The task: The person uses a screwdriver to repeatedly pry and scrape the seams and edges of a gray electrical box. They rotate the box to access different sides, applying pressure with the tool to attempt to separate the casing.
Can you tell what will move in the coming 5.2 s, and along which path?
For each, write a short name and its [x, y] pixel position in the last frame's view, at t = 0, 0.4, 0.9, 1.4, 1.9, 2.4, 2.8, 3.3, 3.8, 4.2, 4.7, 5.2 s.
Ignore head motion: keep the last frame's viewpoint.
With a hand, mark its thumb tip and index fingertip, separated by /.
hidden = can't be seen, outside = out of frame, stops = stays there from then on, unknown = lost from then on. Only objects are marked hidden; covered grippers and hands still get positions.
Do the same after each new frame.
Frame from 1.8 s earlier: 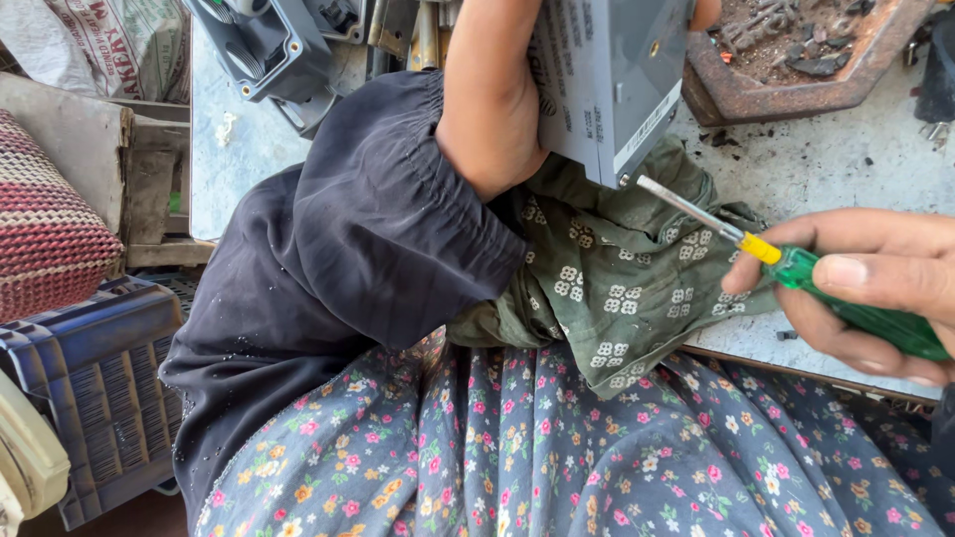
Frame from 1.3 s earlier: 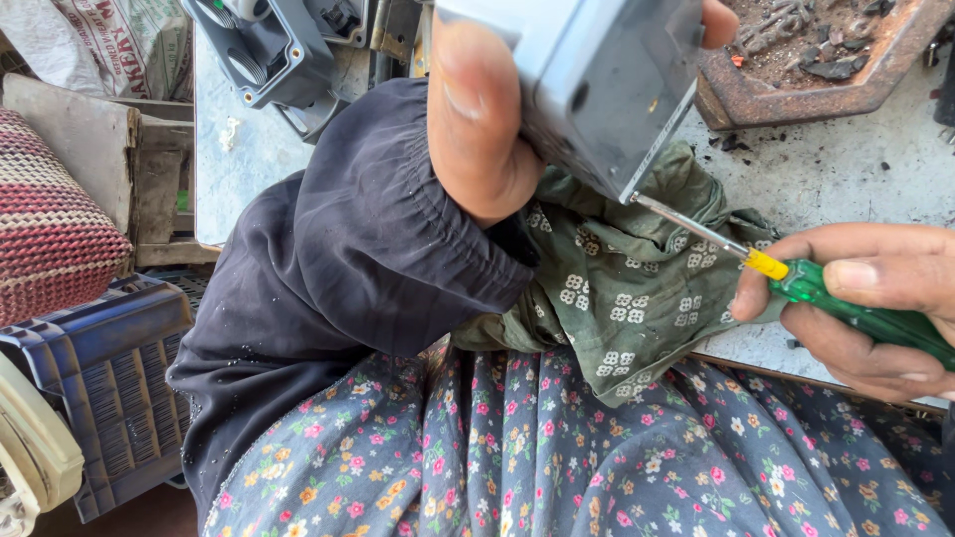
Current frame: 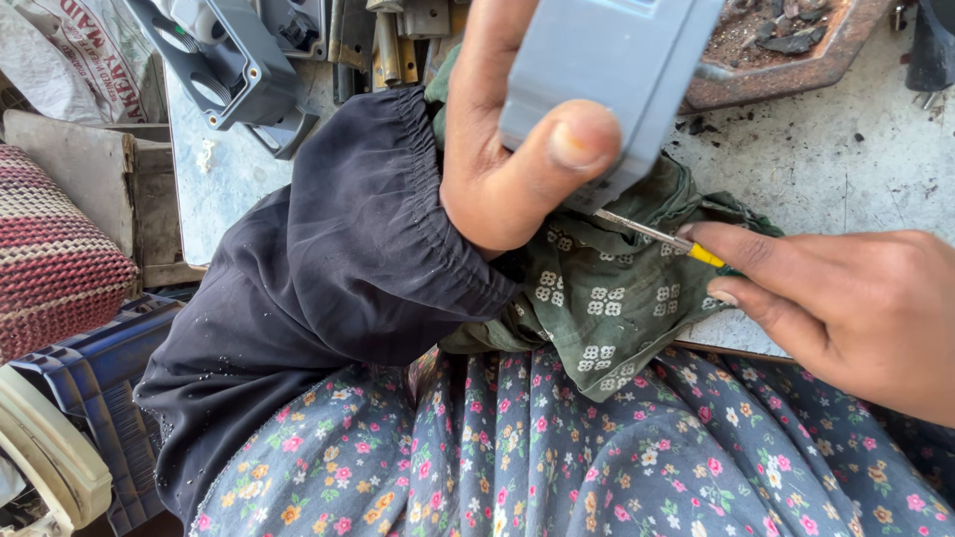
gray electrical box: [604, 82] [578, 40] outside outside [555, 91] [506, 28] [533, 141] [595, 164] [620, 83] [630, 32] [529, 78] [533, 73]
green and yellow screwdriver: [706, 255] [708, 214] [792, 189] [750, 208] [763, 243] [712, 255] [730, 250] [726, 272] [715, 253] [722, 209] [800, 203] [755, 246]
left hand: [592, 139]/[579, 5] [552, 38]/outside outside outside [502, 18]/[613, 35] [498, 131]/outside [543, 318]/outside [583, 346]/[627, 62] [668, 204]/[623, 10] [684, 121]/outside outside [472, 177]/outside
right hand: [725, 296]/[699, 229] [742, 249]/[712, 178] [784, 240]/[789, 143] [816, 245]/[719, 210] [820, 237]/[766, 282] [773, 247]/[712, 297] [777, 230]/[735, 287] [765, 270]/[724, 283] [733, 292]/[719, 231] [741, 252]/[714, 181] [812, 243]/[768, 199] [795, 228]/[755, 278]

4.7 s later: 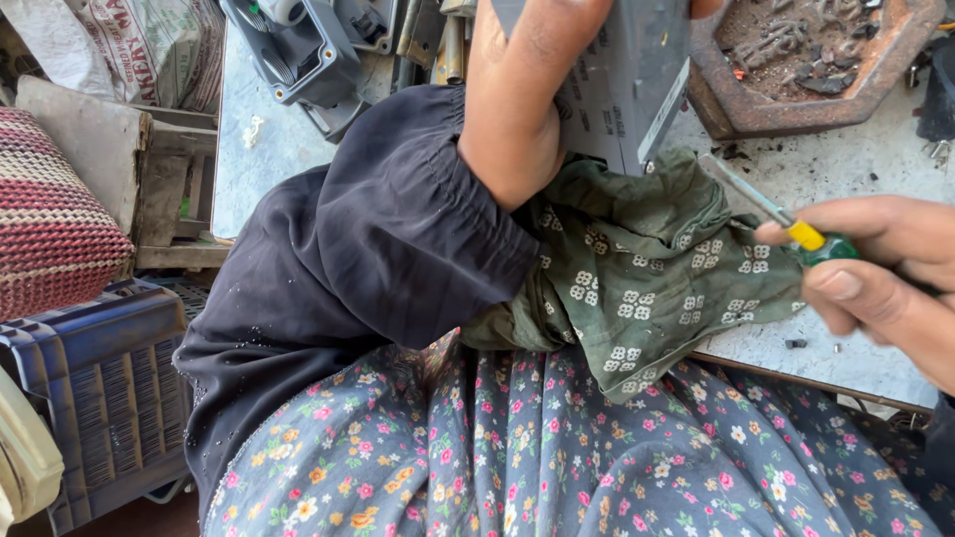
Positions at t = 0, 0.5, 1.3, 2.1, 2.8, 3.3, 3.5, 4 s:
gray electrical box: [615, 72] [616, 70] [676, 77] [641, 55] [635, 79] [634, 63] [636, 63] [648, 85]
green and yellow screwdriver: [806, 236] [762, 272] [740, 273] [759, 223] [769, 218] [764, 217] [785, 219] [798, 214]
left hand: outside/[669, 14] [567, 145]/[675, 20] [669, 204]/outside [684, 87]/[659, 8] [653, 39]/outside [681, 85]/[664, 18] [681, 80]/[663, 15] [634, 4]/[682, 21]
right hand: [817, 271]/[776, 231] [801, 257]/[758, 303] [758, 294]/[719, 273] [786, 261]/[758, 204] [801, 250]/[759, 200] [787, 243]/[762, 189] [786, 247]/[772, 179] [798, 229]/[798, 196]

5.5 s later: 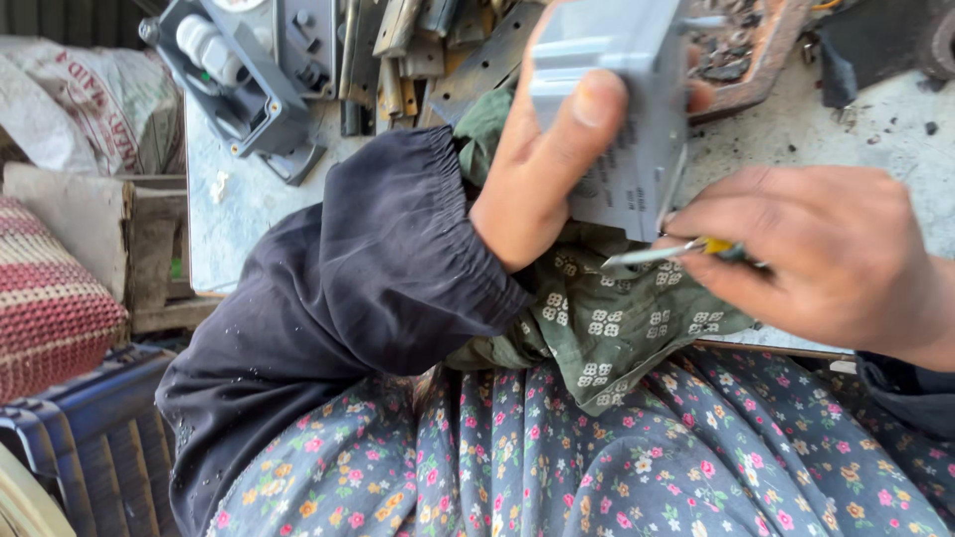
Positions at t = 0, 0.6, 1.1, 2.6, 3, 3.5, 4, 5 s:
gray electrical box: [627, 107] [635, 134] [631, 126] [627, 113] [619, 114] [619, 113] [621, 100] [626, 93]
green and yellow screwdriver: [716, 246] [665, 327] [691, 288] [733, 243] [724, 258] [716, 244] [715, 223] [711, 231]
left hand: [588, 89]/[653, 55] [590, 58]/[675, 85] [583, 40]/[670, 76] [569, 51]/[655, 55] [565, 49]/[647, 52] [579, 74]/[634, 55] [586, 87]/[613, 35] [591, 86]/[650, 58]
right hand: [677, 254]/[688, 220] [684, 294]/[647, 270] [677, 291]/[675, 244] [683, 232]/[705, 197] [700, 247]/[691, 204] [682, 242]/[693, 211] [690, 224]/[698, 196] [689, 235]/[695, 194]

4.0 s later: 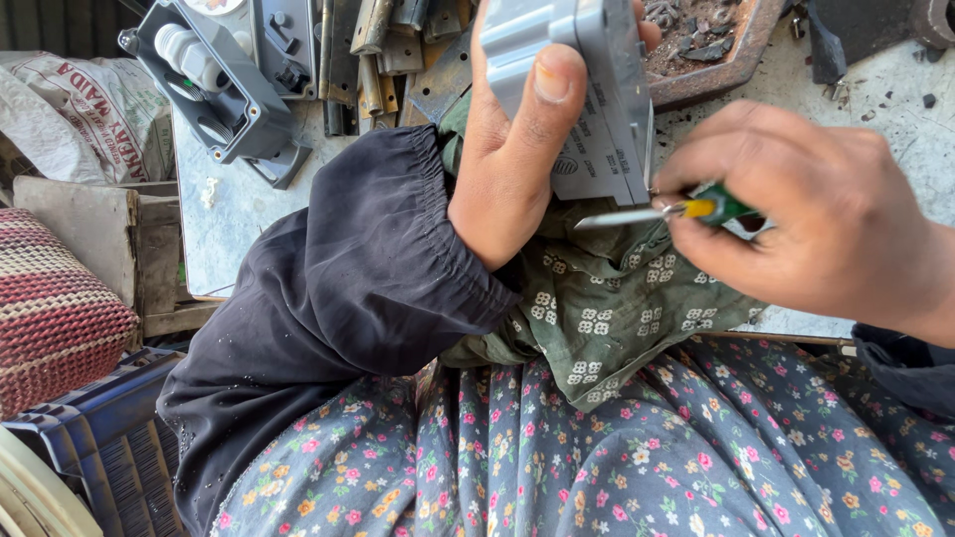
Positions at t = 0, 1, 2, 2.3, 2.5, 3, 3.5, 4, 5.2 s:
gray electrical box: [586, 90] [589, 82] [539, 58] [566, 43] [558, 39] [543, 17] [555, 4] outside [556, 20]
green and yellow screwdriver: [698, 209] [695, 218] [928, 22] [774, 154] [746, 149] [751, 129] [750, 106] [812, 102] [777, 93]
left hand: [545, 79]/[577, 22] [547, 78]/[615, 43] [452, 2]/outside [521, 13]/outside [538, 31]/outside [602, 79]/outside [603, 68]/outside [493, 14]/outside [622, 69]/outside
right hand: [674, 211]/[679, 182] [673, 223]/[674, 181] [844, 95]/[841, 36] [770, 194]/[734, 130] [740, 182]/[709, 125] [766, 156]/[706, 126] [753, 147]/[748, 78] [817, 140]/[820, 58] [779, 118]/[759, 60]

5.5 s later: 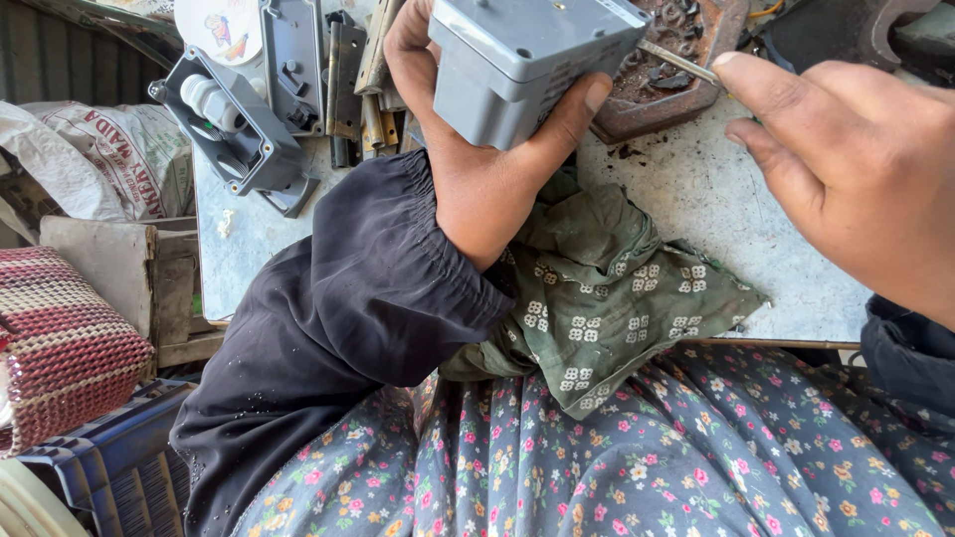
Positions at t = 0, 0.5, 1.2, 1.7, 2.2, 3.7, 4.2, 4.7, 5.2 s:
gray electrical box: [530, 60] [526, 51] [585, 96] [517, 43] [531, 49] [565, 66] stops
green and yellow screwdriver: [719, 81] [741, 106] [744, 86] [771, 100] [805, 113] [735, 112] stops
left hand: [591, 94]/[452, 18] [574, 87]/[457, 17] [638, 153]/[510, 46] [462, 33]/[499, 12] [486, 52]/[481, 1] [628, 163]/outside [629, 169]/outside stops
right hand: [737, 134]/[728, 71] [735, 133]/[725, 83] [768, 106]/[744, 57] [800, 149]/[808, 90] [801, 172]/[809, 82] [777, 181]/[747, 115] [780, 173]/[753, 109] [775, 177]/[754, 113] [771, 177]/[749, 114]

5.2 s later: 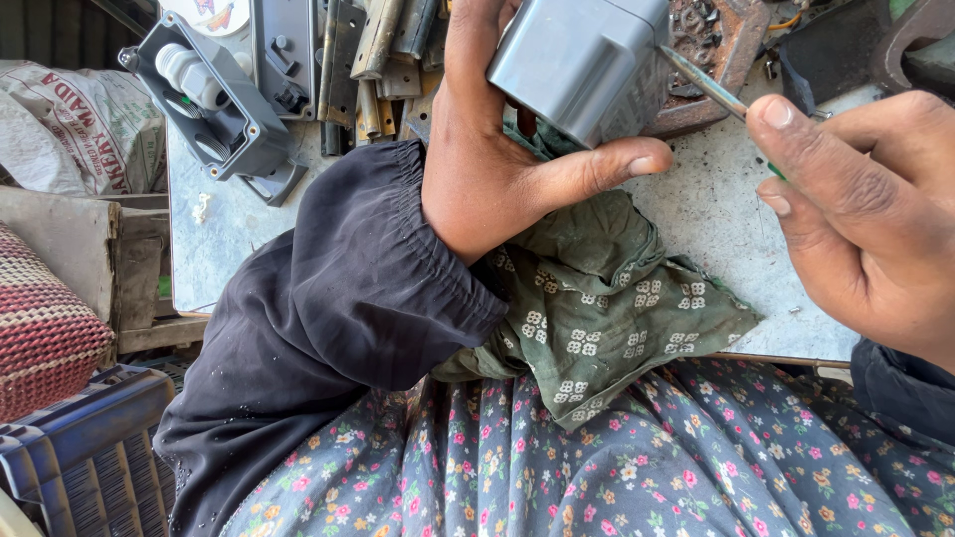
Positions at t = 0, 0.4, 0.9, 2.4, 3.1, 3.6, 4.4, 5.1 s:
gray electrical box: [579, 63] [582, 64] [570, 61] [559, 62] [533, 44] [665, 116] [694, 160] [676, 147]
green and yellow screwdriver: [749, 116] [749, 111] [729, 112] [714, 114] [658, 123] [869, 183] [824, 230] [821, 175]
left hand: [636, 178]/outside [637, 175]/outside [630, 163]/outside [581, 164]/[513, 9] [516, 51]/outside [598, 117]/[611, 32] [668, 163]/[667, 85] [675, 192]/[639, 78]
right hand: [779, 187]/[767, 121] [788, 177]/[760, 120] [788, 167]/[730, 122] [764, 181]/[731, 119] [726, 180]/[678, 120] [795, 176]/[828, 104] [763, 174]/[790, 160] [751, 159]/[784, 140]

